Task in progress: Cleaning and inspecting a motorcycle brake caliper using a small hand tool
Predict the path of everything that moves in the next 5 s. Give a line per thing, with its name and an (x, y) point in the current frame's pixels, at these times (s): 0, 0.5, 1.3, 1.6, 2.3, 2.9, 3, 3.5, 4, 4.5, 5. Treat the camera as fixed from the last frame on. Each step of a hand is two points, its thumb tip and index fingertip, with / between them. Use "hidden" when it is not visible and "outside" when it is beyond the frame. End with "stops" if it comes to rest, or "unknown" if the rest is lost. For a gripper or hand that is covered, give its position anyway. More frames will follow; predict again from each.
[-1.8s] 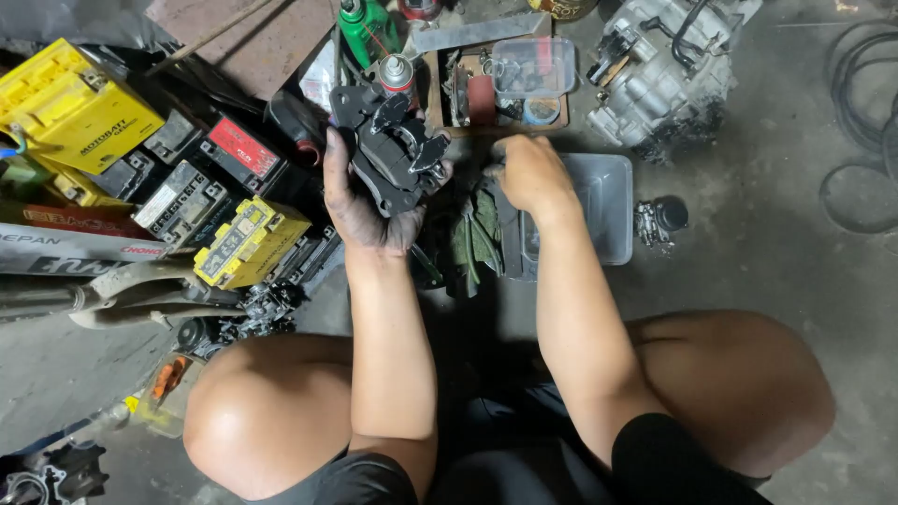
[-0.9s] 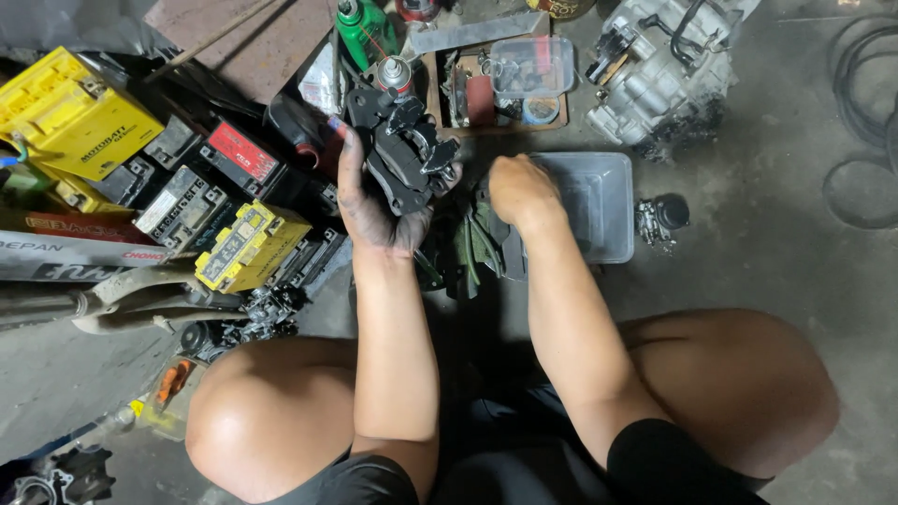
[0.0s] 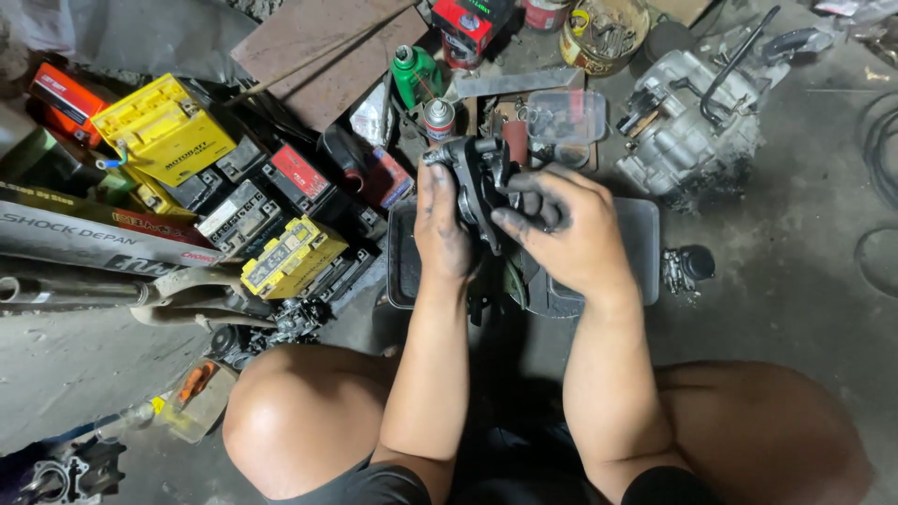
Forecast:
black brake caliper body: (480, 180) (483, 194) (490, 189) (488, 187) (482, 179) (478, 173) (478, 172) (484, 173) (491, 173) (459, 165) (438, 168)
dark metal caliper mounting bracket: (467, 189) (463, 208) (526, 180) (523, 174) (471, 171) (449, 179) (448, 183) (441, 179) (450, 178) (421, 174) (397, 176)
worn gray brake pad: (487, 196) hidden hidden hidden (516, 199) (498, 213) (506, 216) (600, 183) (585, 192) (580, 180) (534, 216)
left hand: (451, 152)/(440, 135) (446, 172)/(461, 132) (558, 224)/(484, 132) (559, 219)/(476, 135) (504, 220)/(443, 153) (443, 197)/(426, 143) (426, 197)/(433, 156) (435, 184)/(436, 139) (442, 183)/(439, 135) (400, 175)/(404, 135) (373, 178)/(395, 145)
right hand: (504, 217)/(508, 189) (494, 226)/(501, 200) (547, 237)/(547, 201) (542, 229)/(551, 183) (505, 217)/(517, 180) (499, 229)/(500, 194) (505, 234)/(504, 197) (638, 186)/(581, 157) (610, 170)/(572, 190) (574, 182)/(580, 170) (534, 231)/(540, 195)

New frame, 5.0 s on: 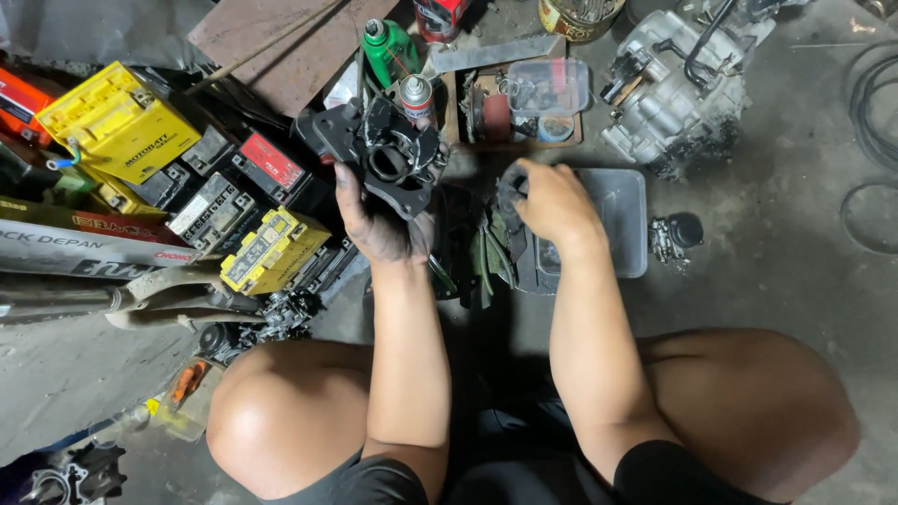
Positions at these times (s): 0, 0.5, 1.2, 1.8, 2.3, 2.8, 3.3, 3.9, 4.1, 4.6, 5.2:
black brake caliper body: (401, 146) (405, 144) (405, 147) (428, 157) (468, 154) (443, 145) (440, 147) (485, 193) (493, 174) (485, 174) (430, 155)
dark metal caliper mounting bracket: (358, 157) (360, 154) (369, 157) (389, 169) (437, 171) (471, 147) (478, 150) (440, 202) (468, 186) (523, 170) (465, 149)
left hand: (331, 161)/(353, 123) (333, 145)/(369, 123) (348, 154)/(359, 119) (364, 149)/(390, 120) (432, 131)/(426, 105) (447, 143)/(423, 101) (453, 145)/(437, 113) (434, 152)/(459, 138) (456, 147)/(454, 120) (494, 170)/(497, 147) (431, 141)/(424, 123)
right hand: (514, 206)/(519, 167) (517, 217)/(512, 195) (530, 210)/(526, 194) (489, 156)/(473, 135) (469, 185)/(482, 133) (471, 175)/(488, 158) (484, 172)/(492, 173) (546, 165)/(546, 154) (470, 237)/(516, 109) (494, 203)/(543, 178) (472, 187)/(485, 173)

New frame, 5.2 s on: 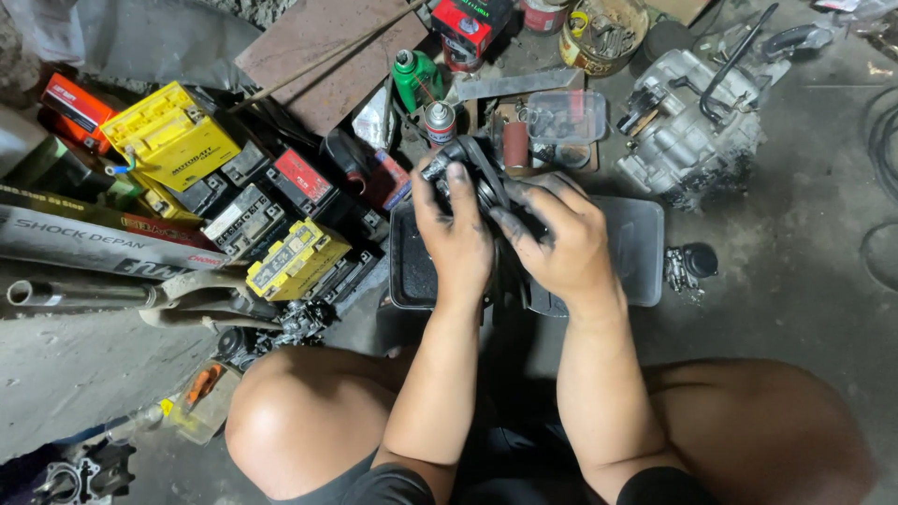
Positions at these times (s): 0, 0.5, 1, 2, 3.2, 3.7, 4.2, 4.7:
black brake caliper body: (456, 180) (446, 180) (474, 186) (465, 183) (434, 186) (434, 187) (444, 184) (451, 196)
dark metal caliper mounting bracket: (488, 175) (471, 173) (514, 176) (502, 172) (458, 178) (456, 184) (461, 188) (468, 195)
left hand: (458, 167)/(451, 151) (439, 163)/(443, 150) (487, 176)/(485, 159) (478, 168)/(469, 153) (436, 175)/(415, 156) (443, 170)/(419, 158) (453, 182)/(425, 150) (456, 189)/(439, 160)
right hand: (494, 209)/(506, 197) (477, 205)/(486, 195) (515, 190)/(523, 216) (498, 184)/(512, 208) (479, 220)/(477, 200) (471, 229)/(486, 205) (466, 247)/(484, 215) (470, 260)/(501, 227)

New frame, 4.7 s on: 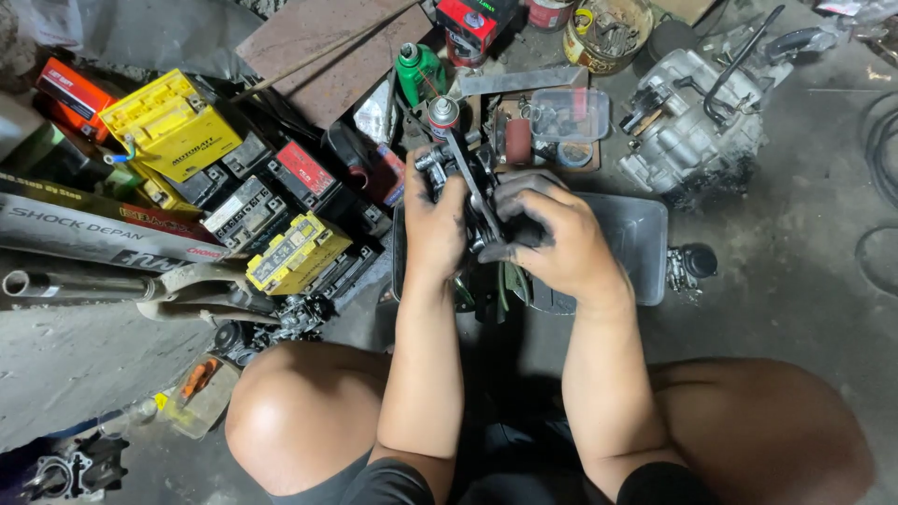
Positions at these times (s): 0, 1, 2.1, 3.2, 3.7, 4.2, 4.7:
black brake caliper body: (456, 189) (484, 198) (477, 208) (479, 199) (449, 195) (419, 187) (395, 185)
dark metal caliper mounting bracket: (474, 189) (518, 212) (514, 218) (592, 154) (565, 149) (574, 162) (469, 209)
left hand: (461, 182)/(445, 152) (506, 201)/(497, 163) (480, 194)/(473, 166) (462, 174)/(456, 143) (424, 174)/(416, 154) (391, 168)/(384, 150) (370, 171)/(360, 154)
right hand: (475, 256)/(507, 223) (483, 304)/(518, 149) (487, 291)/(522, 151) (682, 158)/(606, 135) (648, 145)/(582, 154) (568, 165)/(558, 151) (451, 244)/(465, 225)

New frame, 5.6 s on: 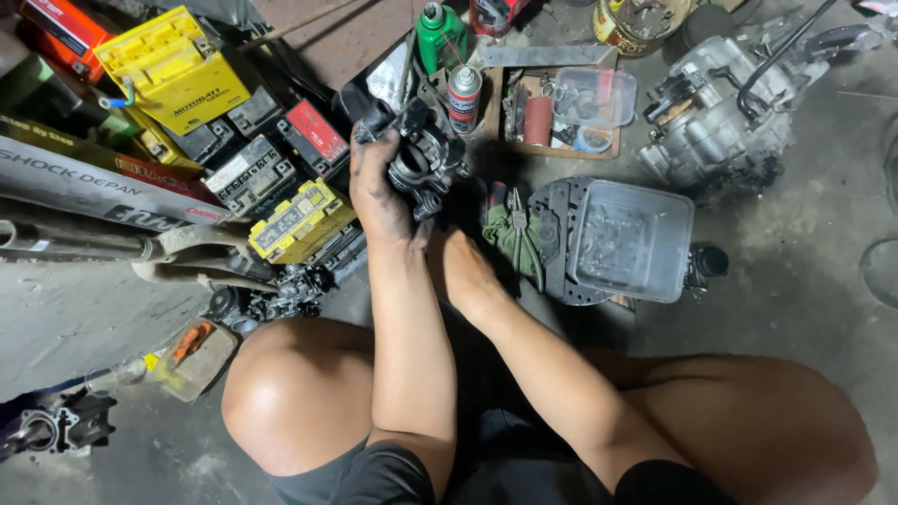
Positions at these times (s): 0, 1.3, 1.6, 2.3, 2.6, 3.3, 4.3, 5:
black brake caliper body: (421, 151) (490, 171) (501, 176) (506, 172) (511, 167) (507, 165) (481, 158) (479, 155)
left hand: (386, 133)/(379, 115) (469, 134)/(480, 126) (490, 139)/(487, 130) (523, 150)/(492, 131) (522, 151)/(513, 135) (510, 151)/(508, 137) (469, 96)/(426, 110) (465, 109)/(427, 112)
right hand: (457, 227)/(447, 245) (507, 221)/(513, 141) (512, 219)/(511, 160) (513, 218)/(521, 176) (520, 187)/(527, 172) (525, 188)/(531, 168) (538, 238)/(537, 233) (515, 246)/(529, 245)

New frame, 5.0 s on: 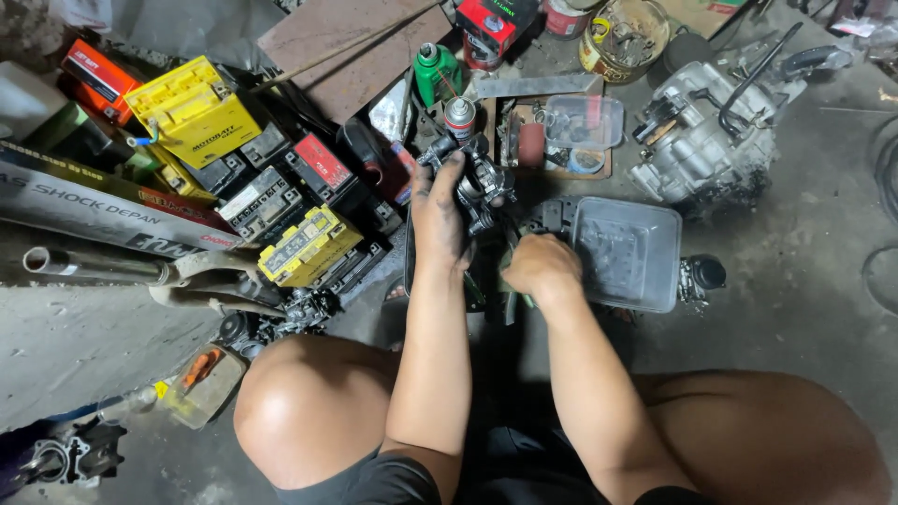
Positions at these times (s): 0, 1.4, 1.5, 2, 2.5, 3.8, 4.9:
green-handled needle-nose pliers: (515, 252) (537, 238) (538, 239) (540, 241) (538, 233) (543, 240) (547, 253)
left hand: (462, 142)/(429, 145) (475, 164)/(473, 153) (477, 165)/(475, 153) (480, 175)/(480, 159) (482, 175)/(480, 156) (455, 170)/(474, 155) (442, 169)/(469, 168)
right hand: (515, 267)/(529, 267) (566, 260)/(563, 277) (565, 261)/(565, 277) (562, 261)/(554, 273) (563, 262)/(577, 235) (571, 256)/(556, 270) (568, 252)/(563, 268)

